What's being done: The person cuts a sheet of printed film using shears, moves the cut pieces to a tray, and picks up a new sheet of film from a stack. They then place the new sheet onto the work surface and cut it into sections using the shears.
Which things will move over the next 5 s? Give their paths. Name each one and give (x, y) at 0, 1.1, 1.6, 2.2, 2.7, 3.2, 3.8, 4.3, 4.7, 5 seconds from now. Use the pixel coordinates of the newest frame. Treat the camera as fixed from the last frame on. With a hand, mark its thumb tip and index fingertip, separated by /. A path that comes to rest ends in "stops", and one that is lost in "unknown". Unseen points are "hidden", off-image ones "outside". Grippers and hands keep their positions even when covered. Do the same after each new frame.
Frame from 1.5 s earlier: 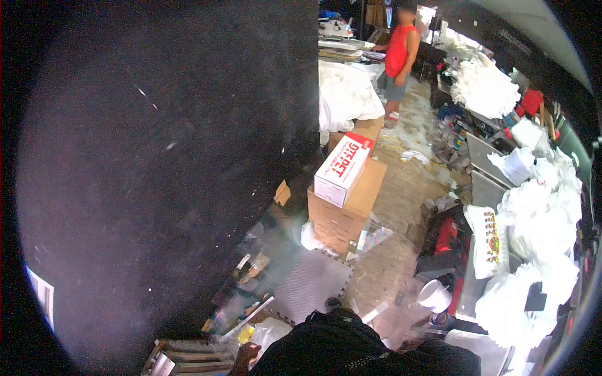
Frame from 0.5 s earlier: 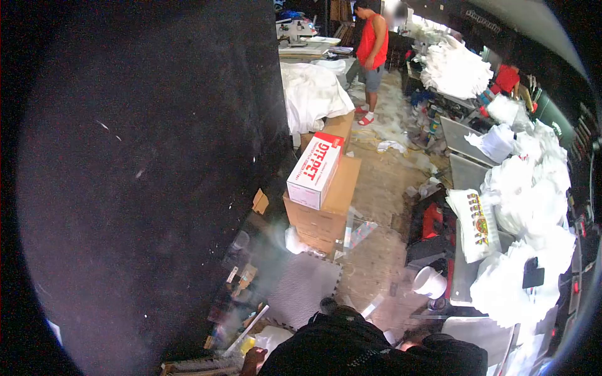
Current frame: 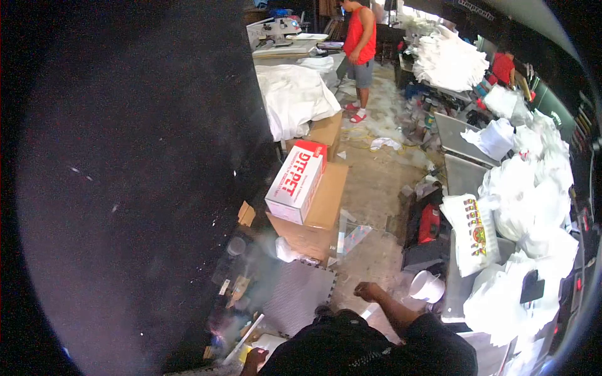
left hand: (271, 353)/(265, 349) (367, 204)/(364, 207) (348, 173)/(341, 162) (334, 192)/(327, 179) (355, 220)/(355, 216) (393, 336)/(401, 336) outside outside outside outside
right hand: (353, 294)/(354, 290) (414, 246)/(414, 246) (413, 296)/(416, 296) (434, 223)/(437, 226) (346, 367)/(346, 372) (336, 367)/(326, 367) outside outside outside outside

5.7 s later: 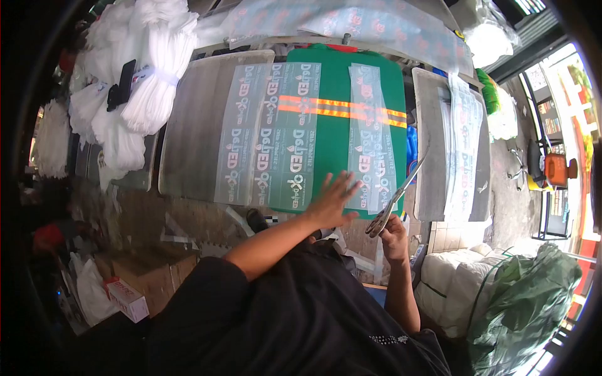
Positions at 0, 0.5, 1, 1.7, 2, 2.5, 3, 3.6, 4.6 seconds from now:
metal shears: (393, 202) (340, 226) (308, 251) (297, 226) (296, 224) (297, 215) (298, 207) (300, 201) (300, 188)
printed film sheet: (268, 134) (278, 131) (294, 128) (293, 130) (291, 132) stops
left hand: (356, 212)/(358, 179) (269, 201)/(278, 187) (282, 193)/(290, 181) (287, 198)/(291, 186) (290, 199)/(288, 199) (287, 205)/(288, 203) (292, 226)/(296, 205) (297, 228)/(303, 202) (297, 228)/(299, 201)
right hand: (377, 225)/(379, 217) (332, 254)/(334, 243) (303, 272)/(309, 270) (287, 237)/(293, 244) (286, 236)/(293, 243) (286, 217)/(291, 226) (289, 214)/(294, 221) (290, 211)/(297, 218) (290, 196)/(296, 204)

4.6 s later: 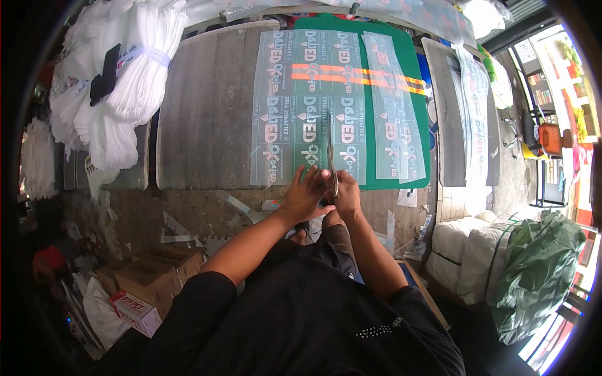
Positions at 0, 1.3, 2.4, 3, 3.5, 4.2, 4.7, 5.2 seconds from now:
metal shears: (331, 160) (331, 108) (330, 83) (330, 71) (329, 66) (327, 55) (330, 54) (340, 36)
right hand: (324, 169)/(328, 178) (323, 114)/(327, 127) (324, 86)/(328, 102) (324, 75)/(329, 89) (323, 68)/(326, 83) (322, 53)/(323, 69) (321, 48)/(324, 64) (333, 43)/(334, 59)

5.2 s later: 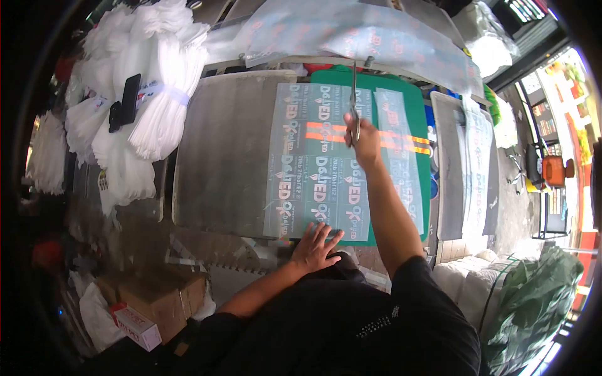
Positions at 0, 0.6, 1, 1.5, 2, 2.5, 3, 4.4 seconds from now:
metal shears: (354, 105) (460, 267) (472, 240) (476, 234) (450, 234) (391, 262) (350, 268) (340, 245)
printed film sheet: (318, 160) (299, 160) (299, 160) (299, 160) (304, 158) (342, 159) (341, 157) (340, 164)
printed film strip: hidden (351, 169) (369, 154) (399, 163) stops
left hand: (339, 257)/(342, 231) (355, 240)/(362, 224) (393, 214)/(404, 198) (419, 232)/(418, 205) (352, 219)/(334, 200) (332, 228)/(330, 201) (332, 222)/(331, 203) (331, 241)/(332, 238)
right hand: (347, 114)/(346, 127) (449, 274)/(445, 278) (465, 250)/(462, 255) (470, 244)/(468, 248) (444, 243)/(443, 246) (385, 278)/(388, 278) (349, 285)/(346, 285) (331, 251)/(335, 255)

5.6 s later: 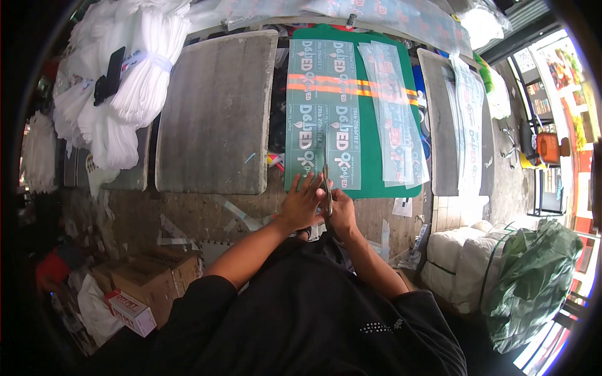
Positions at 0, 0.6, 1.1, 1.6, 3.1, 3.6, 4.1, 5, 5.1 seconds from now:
metal shears: (326, 179) (326, 167) (326, 161) (326, 155) (324, 118) (323, 101) (322, 99) (325, 94) (324, 93)
right hand: (319, 189)/(323, 197) (318, 179)/(322, 188) (320, 171)/(322, 181) (319, 165)/(323, 174) (316, 126)/(322, 137) (315, 106)/(321, 118) (316, 105)/(318, 119) (319, 99)/(321, 112) (317, 97)/(322, 110)

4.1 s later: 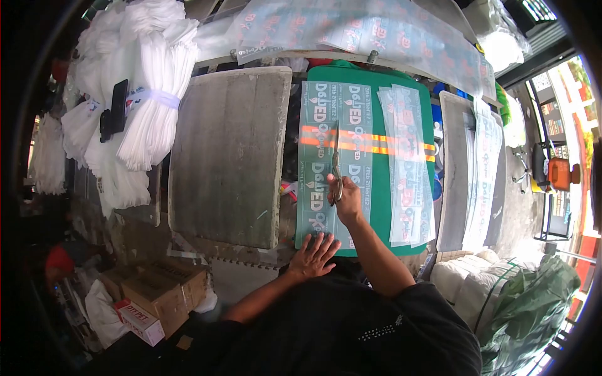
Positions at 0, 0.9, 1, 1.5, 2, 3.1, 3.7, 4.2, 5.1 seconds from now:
metal shears: (336, 164) (343, 160) (342, 160) (338, 147) (339, 135) (338, 112) (389, 240) (393, 253) (433, 268)
printed film sheet: (334, 162) (334, 163) (334, 164) (334, 162) (335, 161) (316, 161) (317, 179) (339, 181) (447, 176)
printed film strip: (406, 164) (406, 164) (406, 164) (406, 164) (406, 164) (406, 164) (406, 164) (406, 164) (396, 170)
printed film strip: (404, 164) (404, 164) (404, 164) (404, 164) (404, 164) (404, 164) (404, 164) (404, 164) (394, 174)
printed film strip: hidden hidden hidden hidden hidden (354, 171) (354, 171) (357, 168) (408, 127)
right hand: (329, 173)/(330, 184) (332, 166)/(334, 176) (331, 163)/(336, 174) (330, 152)/(336, 162) (331, 140)/(333, 151) (328, 113)/(334, 124) (373, 240)/(383, 242) (374, 247)/(382, 243) (446, 229)/(443, 224)

